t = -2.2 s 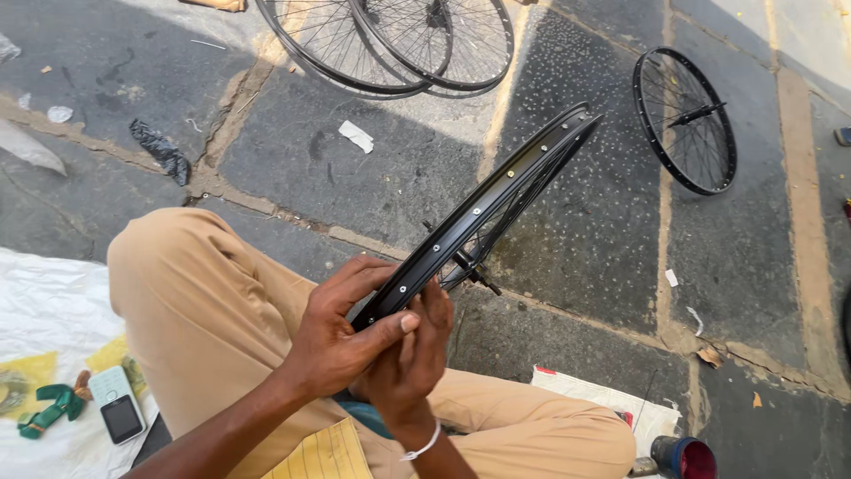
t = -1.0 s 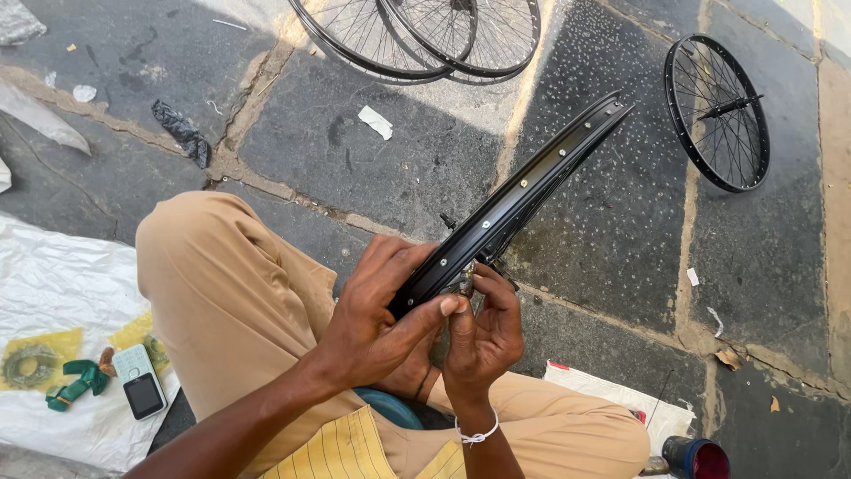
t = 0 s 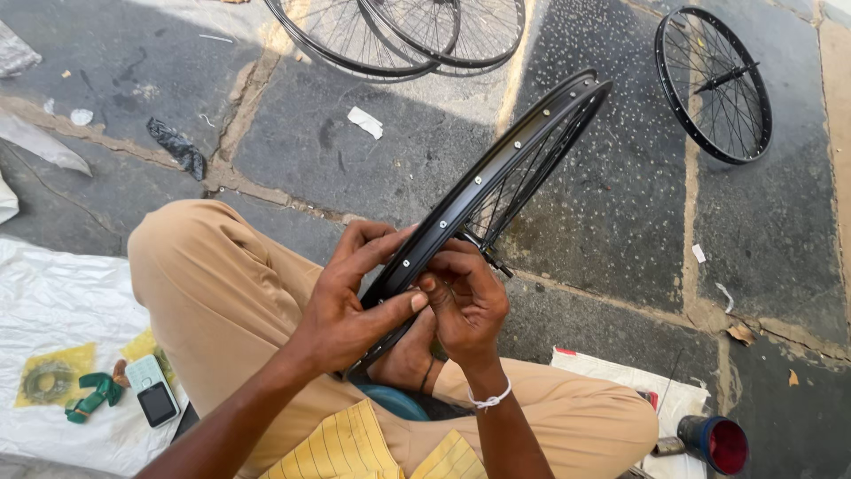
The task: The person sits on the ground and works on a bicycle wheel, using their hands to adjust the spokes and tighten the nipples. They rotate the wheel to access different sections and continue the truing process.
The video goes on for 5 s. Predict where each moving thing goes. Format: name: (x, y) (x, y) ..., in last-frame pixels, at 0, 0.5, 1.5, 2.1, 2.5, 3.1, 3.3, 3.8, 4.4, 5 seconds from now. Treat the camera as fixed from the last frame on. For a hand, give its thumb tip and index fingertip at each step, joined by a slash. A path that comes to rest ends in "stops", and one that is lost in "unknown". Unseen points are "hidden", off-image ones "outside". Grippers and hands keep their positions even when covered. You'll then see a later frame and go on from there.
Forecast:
black spoked bicycle wheel: (479, 220) (489, 210) (488, 206) (494, 200) (478, 211) (493, 214) (492, 212) stops
small metal spoke wrench: (419, 286) (443, 288) hidden hidden (469, 254) hidden hidden hidden hidden hidden
left hand: (416, 301)/(412, 230) (431, 294)/(403, 241) (448, 301)/(423, 243) (447, 297)/(420, 242) (458, 252)/(446, 213) (447, 314)/(431, 280) (447, 311)/(424, 258) (445, 298)/(425, 254) (449, 306)/(426, 281) (470, 286)/(448, 212)
right hand: (429, 282)/(435, 265) (413, 265)/(441, 264) (424, 277)/(453, 271) (445, 279)/(461, 254) (465, 275)/(490, 259) (435, 305)/(438, 258) (426, 271)/(460, 263) (443, 266)/(459, 251) (441, 297)/(440, 257) (444, 291)/(464, 267)

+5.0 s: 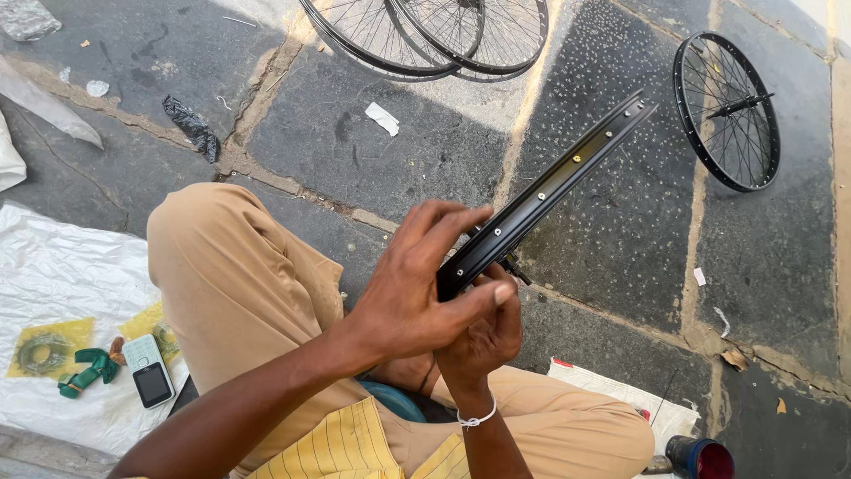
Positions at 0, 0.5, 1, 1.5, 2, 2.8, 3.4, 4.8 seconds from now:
black spoked bicycle wheel: (521, 216) (508, 221) (508, 218) (511, 208) (518, 211) (513, 221) (502, 228) (506, 218)
left hand: (493, 293)/(477, 216) (452, 311)/(432, 261) (448, 316)/(445, 248) (450, 304)/(420, 263) (458, 307)/(440, 250) (451, 312)/(434, 277) (440, 307)/(427, 262) (458, 304)/(446, 249)
right hand: (460, 294)/(481, 272) (458, 311)/(443, 255) (424, 310)/(449, 281) (447, 277)/(436, 246) (455, 274)/(470, 257) (443, 304)/(434, 262) (415, 281)/(445, 272) (455, 284)/(473, 268)

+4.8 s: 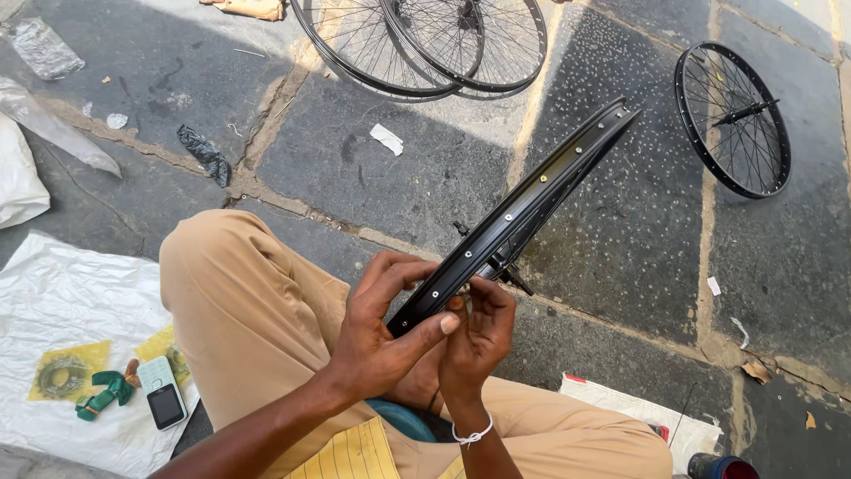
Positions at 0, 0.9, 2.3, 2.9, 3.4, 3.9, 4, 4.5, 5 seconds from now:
black spoked bicycle wheel: (503, 233) (507, 229) (509, 241) (508, 240) (518, 241) (508, 237) (506, 242) stops
left hand: (455, 320)/(442, 266) (444, 321)/(424, 278) (446, 321)/(442, 266) (450, 322)/(439, 261) (469, 321)/(461, 260) (443, 319)/(425, 267) (442, 318)/(425, 281) (451, 328)/(454, 269) (455, 323)/(444, 275)
right hand: (457, 300)/(474, 283) (437, 310)/(431, 255) (430, 311)/(452, 299) (443, 308)/(449, 263) (438, 308)/(460, 293) (444, 315)/(446, 267) (440, 317)/(434, 268) (446, 307)/(462, 293) (438, 302)/(468, 291)

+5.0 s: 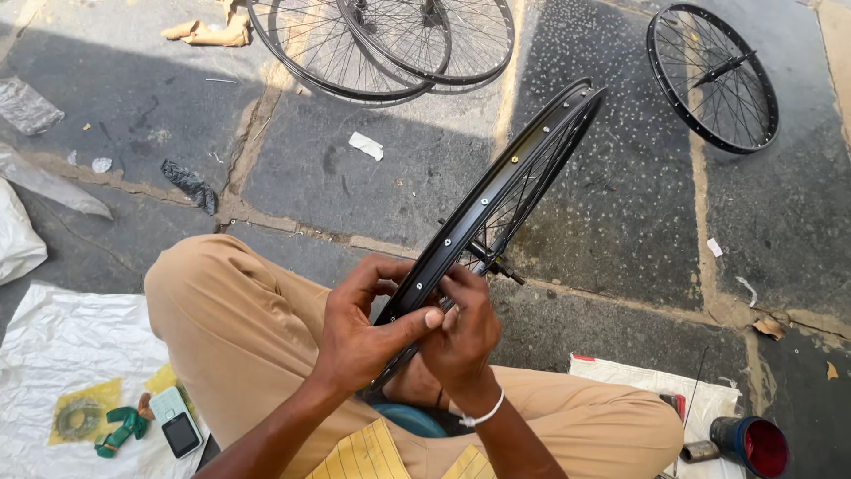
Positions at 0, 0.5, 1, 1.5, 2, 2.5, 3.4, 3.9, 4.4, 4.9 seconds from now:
left hand: (437, 312)/(423, 267) (438, 328)/(441, 281) (440, 315)/(419, 255) (445, 323)/(431, 295) (442, 305)/(426, 249) (434, 321)/(410, 265) (428, 318)/(424, 262) (438, 325)/(413, 274) (436, 311)/(415, 263) (432, 318)/(413, 277)
right hand: (421, 294)/(449, 280) (427, 297)/(451, 287) (431, 291)/(456, 277) (445, 310)/(438, 278) (426, 304)/(442, 288) (441, 318)/(434, 264) (419, 290)/(428, 272) (427, 298)/(443, 280) (438, 287)/(434, 267) (445, 317)/(442, 273)

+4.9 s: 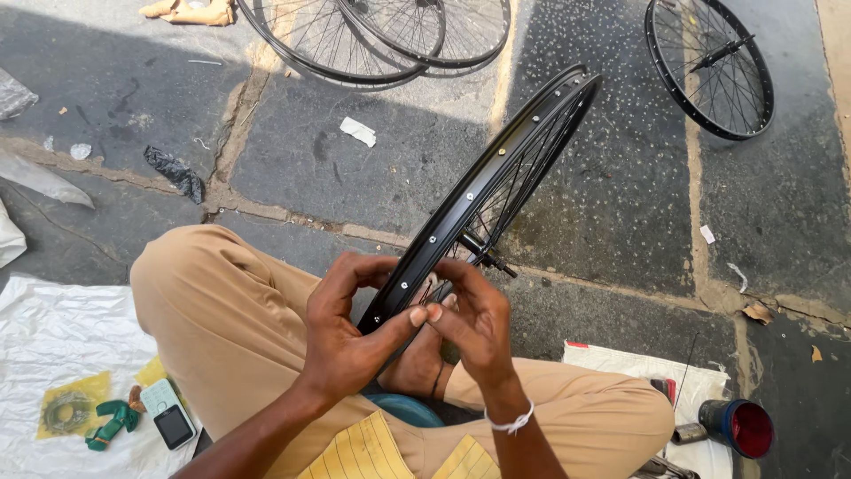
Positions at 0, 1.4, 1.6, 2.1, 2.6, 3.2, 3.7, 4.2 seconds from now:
black spoked bicycle wheel: (476, 218) (467, 206) (464, 208) (473, 213) (476, 214) (481, 235) (479, 221) (470, 227)
left hand: (419, 308)/(399, 266) (420, 310)/(394, 275) (419, 310)/(394, 282) (426, 327)/(424, 274) (423, 315)/(393, 277) (454, 285)/(442, 248) (422, 314)/(397, 277) (416, 302)/(399, 250)
right hand: (433, 307)/(430, 262) (434, 296)/(400, 262) (414, 298)/(407, 267) (424, 305)/(435, 286) (412, 293)/(422, 275) (441, 298)/(449, 276) (430, 316)/(406, 256) (395, 291)/(420, 276)

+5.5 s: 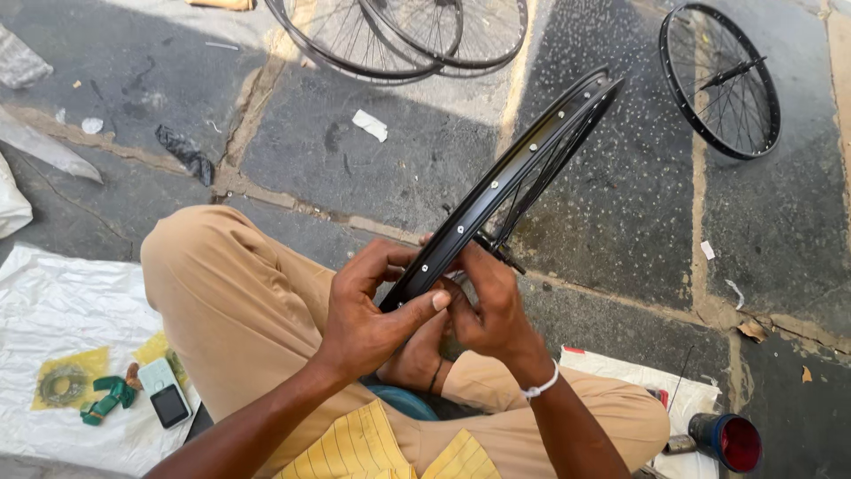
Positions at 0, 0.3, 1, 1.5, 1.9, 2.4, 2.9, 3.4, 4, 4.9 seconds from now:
black spoked bicycle wheel: (492, 213) (501, 215) (505, 211) (494, 211) (500, 214) (499, 219) (501, 211) (516, 209) (508, 212) (495, 238)
left hand: (443, 296)/(431, 256) (449, 302)/(434, 247) (454, 313)/(448, 242) (458, 260)/(448, 221) (468, 281)/(460, 232) (442, 295)/(427, 251) (439, 294)/(428, 247) (463, 313)/(426, 249) (459, 309)/(431, 248) (434, 295)/(421, 267)
right hand: (447, 284)/(444, 251) (429, 286)/(448, 275) (429, 302)/(450, 278) (432, 288)/(448, 265) (449, 283)/(467, 267) (447, 297)/(435, 241) (438, 278)/(457, 252) (471, 303)/(450, 243) (435, 273)/(471, 249) (442, 285)/(441, 267)

